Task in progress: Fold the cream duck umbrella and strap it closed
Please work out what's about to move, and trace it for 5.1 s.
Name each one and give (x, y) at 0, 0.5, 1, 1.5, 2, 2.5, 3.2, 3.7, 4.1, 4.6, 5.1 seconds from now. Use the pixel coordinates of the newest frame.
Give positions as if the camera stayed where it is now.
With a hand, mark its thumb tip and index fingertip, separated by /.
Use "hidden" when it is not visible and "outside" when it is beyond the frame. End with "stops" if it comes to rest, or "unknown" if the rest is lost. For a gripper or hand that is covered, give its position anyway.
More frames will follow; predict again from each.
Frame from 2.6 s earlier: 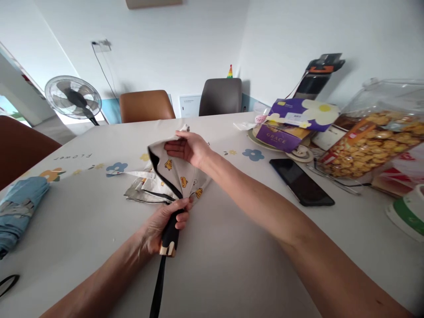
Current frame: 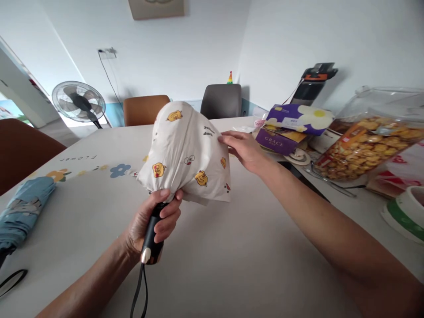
cream duck-print umbrella: (176, 163) (186, 180) (189, 179) (187, 179) (185, 180) (179, 184) (185, 181) (190, 183) (188, 181) (187, 176) (178, 179)
left hand: (170, 191)/(178, 196) (184, 195)/(185, 204) (185, 196)/(188, 204) (188, 196)/(188, 203) (184, 194)/(190, 202) (184, 191)/(189, 202) (183, 192)/(188, 200) (190, 197)/(191, 211) (180, 192)/(183, 207) (181, 189)/(186, 197) (181, 192)/(191, 199)
right hand: (219, 140)/(219, 145) (220, 150)/(224, 153) (219, 162)/(218, 160) (217, 148)/(208, 157) (190, 146)/(190, 148) (159, 153)/(160, 157) (218, 174)/(223, 177) (235, 162)/(239, 166) (231, 162)/(230, 170) (223, 156)/(223, 159) (172, 145)/(172, 150)

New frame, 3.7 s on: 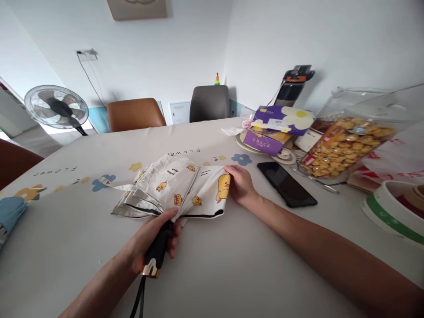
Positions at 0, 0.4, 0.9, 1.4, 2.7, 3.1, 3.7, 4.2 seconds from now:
cream duck-print umbrella: (179, 193) (176, 190) (174, 186) (165, 189) (172, 187) (174, 187) (176, 188) (179, 190)
left hand: (178, 208)/(181, 223) (169, 202)/(172, 221) (169, 200)/(174, 209) (169, 203)/(181, 211) (167, 202)/(178, 215) (165, 206)/(177, 219) (168, 210)/(181, 224) (181, 214)/(190, 221)
right hand: (224, 166)/(228, 170) (219, 167)/(219, 175) (211, 162)/(211, 166) (157, 153)/(157, 159) unknown

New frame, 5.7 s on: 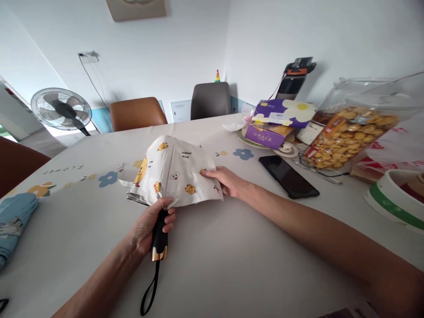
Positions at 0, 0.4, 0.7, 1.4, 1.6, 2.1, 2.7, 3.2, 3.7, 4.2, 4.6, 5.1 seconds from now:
left hand: (174, 199)/(167, 202) (174, 196)/(169, 199) (175, 196)/(170, 199) (173, 191)/(171, 198) (169, 188)/(172, 199) (169, 202)/(173, 201) (175, 196)/(173, 201) (176, 198)/(174, 205) (178, 201)/(171, 209) (175, 198)/(174, 203) (176, 199)/(174, 208) (174, 196)/(169, 202)
right hand: (202, 172)/(200, 171) (209, 164)/(208, 175) (215, 161)/(212, 165) (206, 162)/(201, 165) (191, 146)/(189, 150) (150, 140)/(158, 143) (155, 145)/(150, 150) (144, 195)/(150, 192) unknown

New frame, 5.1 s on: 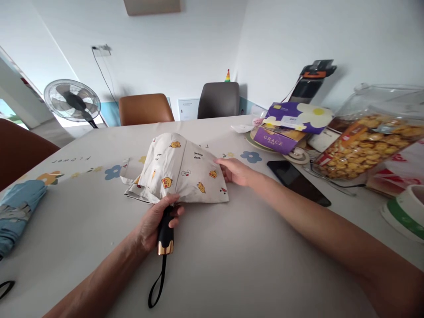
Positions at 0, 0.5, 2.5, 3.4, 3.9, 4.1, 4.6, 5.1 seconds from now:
cream duck-print umbrella: (174, 174) (172, 174) (172, 184) (182, 175) (188, 176) (187, 175) (171, 171) (171, 173)
left hand: (179, 194)/(174, 200) (178, 193)/(172, 200) (182, 199)/(186, 208) (179, 199)/(189, 207) (186, 202)/(188, 207) (184, 199)/(185, 201) (176, 190)/(174, 187) (169, 187)/(169, 190)
right hand: (212, 163)/(211, 164) (214, 176)/(211, 174) unknown

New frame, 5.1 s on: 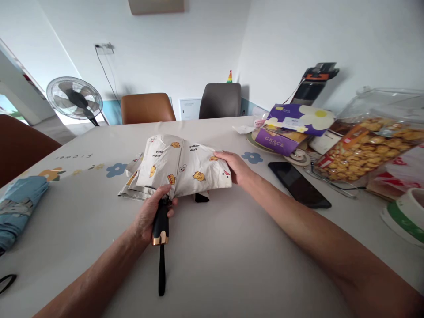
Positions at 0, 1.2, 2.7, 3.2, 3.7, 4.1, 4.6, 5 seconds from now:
left hand: (171, 186)/(170, 189) (167, 182)/(166, 189) (171, 185)/(168, 193) (171, 185)/(170, 192) (172, 186)/(172, 193) (168, 179)/(174, 190) (179, 187)/(177, 201) (172, 186)/(175, 196)
right hand: (213, 155)/(215, 156) (200, 175)/(196, 171) (210, 164)/(212, 164) (219, 154)/(226, 163) (193, 132)/(195, 136) (171, 135)/(172, 136) (159, 138)/(163, 134) (197, 161)/(194, 157)

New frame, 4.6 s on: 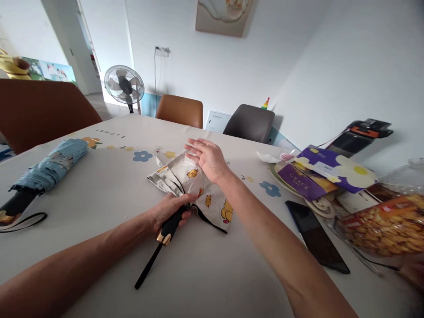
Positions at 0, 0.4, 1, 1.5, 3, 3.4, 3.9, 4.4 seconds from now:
cream duck-print umbrella: (190, 179) (191, 176) (190, 173) (195, 172) (193, 192) (204, 187) (217, 205) (223, 226)
left hand: (199, 193)/(192, 205) (193, 189)/(191, 199) (188, 185)/(188, 202) (188, 187)/(188, 205) (203, 200)/(203, 220) (200, 197)/(205, 222) (208, 234)/(212, 235) (205, 249)/(196, 235)
right hand: (196, 143)/(200, 141) (221, 174)/(218, 169) (228, 187)/(228, 187) (223, 183)/(217, 184) (199, 166)/(195, 167) (226, 209)/(216, 193) (224, 235)/(214, 204) (233, 253)/(221, 229)

